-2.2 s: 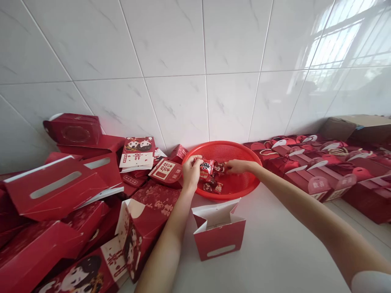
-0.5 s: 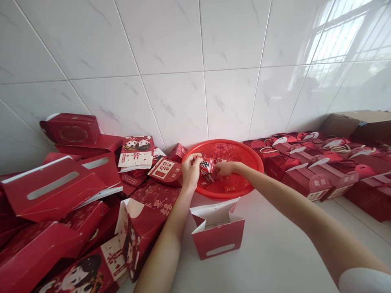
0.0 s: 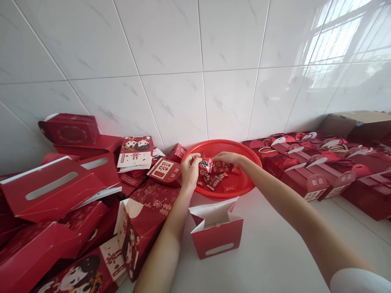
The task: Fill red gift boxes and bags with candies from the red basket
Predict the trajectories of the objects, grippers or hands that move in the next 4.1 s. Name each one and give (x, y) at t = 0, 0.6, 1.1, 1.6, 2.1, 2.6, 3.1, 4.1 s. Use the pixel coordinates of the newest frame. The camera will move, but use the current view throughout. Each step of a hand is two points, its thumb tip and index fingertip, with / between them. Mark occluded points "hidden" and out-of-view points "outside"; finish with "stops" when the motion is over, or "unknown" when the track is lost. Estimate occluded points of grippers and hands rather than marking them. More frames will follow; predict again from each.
red gift bag with oval window: (216, 233) (216, 233) (216, 233) (216, 233) (216, 233) (216, 233) (216, 233) (217, 224)
red snack packet with black lettering: (205, 165) (205, 164) (202, 166) (203, 167) (202, 166) (201, 170) (177, 247) (178, 232)
handful of red and white wrapped candies: hidden hidden hidden (217, 168) (228, 160) (233, 173) (232, 192) (225, 187)
left hand: (200, 158)/(201, 156) (200, 157)/(201, 157) (197, 160)/(199, 160) (198, 160)/(199, 160) (199, 157)/(199, 156) (198, 158)/(198, 157) (205, 219)/(211, 213) (207, 213)/(211, 196)
right hand: (207, 161)/(213, 169) (210, 165)/(213, 166) (216, 174)/(212, 174) (227, 178)/(219, 176) (223, 159)/(223, 153) (228, 182)/(230, 173) (226, 218)/(232, 209) (212, 196)/(213, 190)

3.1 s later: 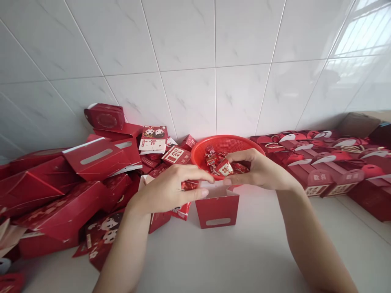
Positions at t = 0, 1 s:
left hand: (206, 187)/(211, 185) (208, 187)/(213, 175)
right hand: (221, 184)/(228, 181) (213, 173)/(214, 169)

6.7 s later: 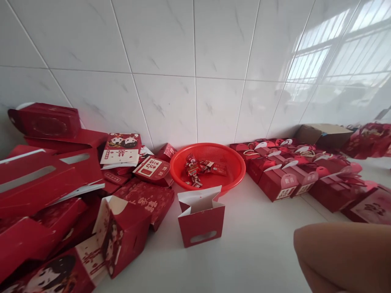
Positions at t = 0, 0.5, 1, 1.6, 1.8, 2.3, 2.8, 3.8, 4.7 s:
red gift bag with oval window: (201, 220) (201, 220) (201, 220) (201, 220) (201, 220) (204, 226) (206, 232) (199, 208) (198, 207)
red snack packet with black lettering: hidden hidden (161, 212) (198, 188) (208, 180) (205, 189) (204, 215) (201, 230) (196, 226)

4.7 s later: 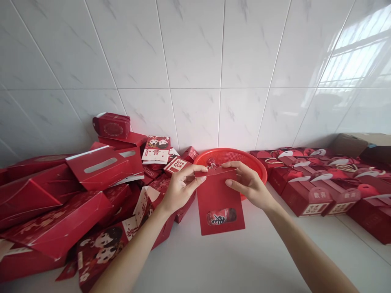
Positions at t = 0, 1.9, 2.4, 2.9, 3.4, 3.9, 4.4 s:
cream and red gift bag with cartoon couple: (152, 213) (152, 213) (152, 213) (152, 213) (159, 228) (189, 245) (205, 231)
left hand: (205, 177)/(207, 172) (220, 188)/(223, 189) (216, 191)/(221, 188) (155, 186)/(154, 186) (153, 191)/(157, 187) (186, 192)/(187, 195) (198, 215)/(195, 224)

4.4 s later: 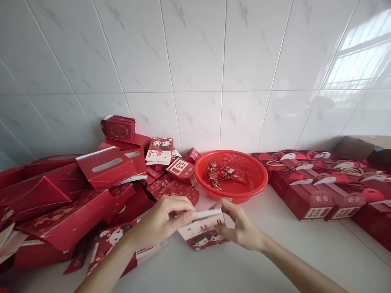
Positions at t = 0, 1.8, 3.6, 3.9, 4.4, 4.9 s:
cream and red gift bag with cartoon couple: (203, 230) (212, 236) stops
right hand: (216, 229)/(215, 220) (241, 185)/(234, 181) (230, 189)/(226, 171) (234, 187)/(231, 178) (232, 169)/(225, 166) (226, 173)/(223, 173)

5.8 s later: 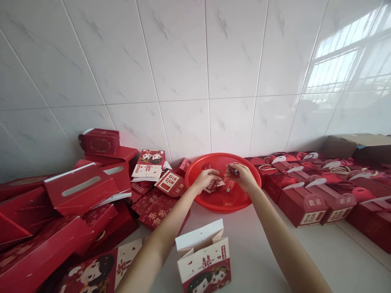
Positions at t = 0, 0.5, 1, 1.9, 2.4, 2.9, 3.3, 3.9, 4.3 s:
handful of small red wrapped candies: (232, 172) (232, 172) (233, 171) (221, 177) (225, 176) (223, 175) (230, 171) stops
left hand: (218, 179)/(222, 175) (223, 205)/(229, 207) (224, 199)/(226, 199) (218, 177)/(218, 172) (209, 171)/(213, 170) unknown
right hand: (229, 164)/(228, 168) (228, 163)/(228, 167) (229, 163)/(230, 166) (218, 172)/(216, 172) (222, 169)/(221, 168) (218, 169)/(222, 170) (225, 165)/(229, 167) stops

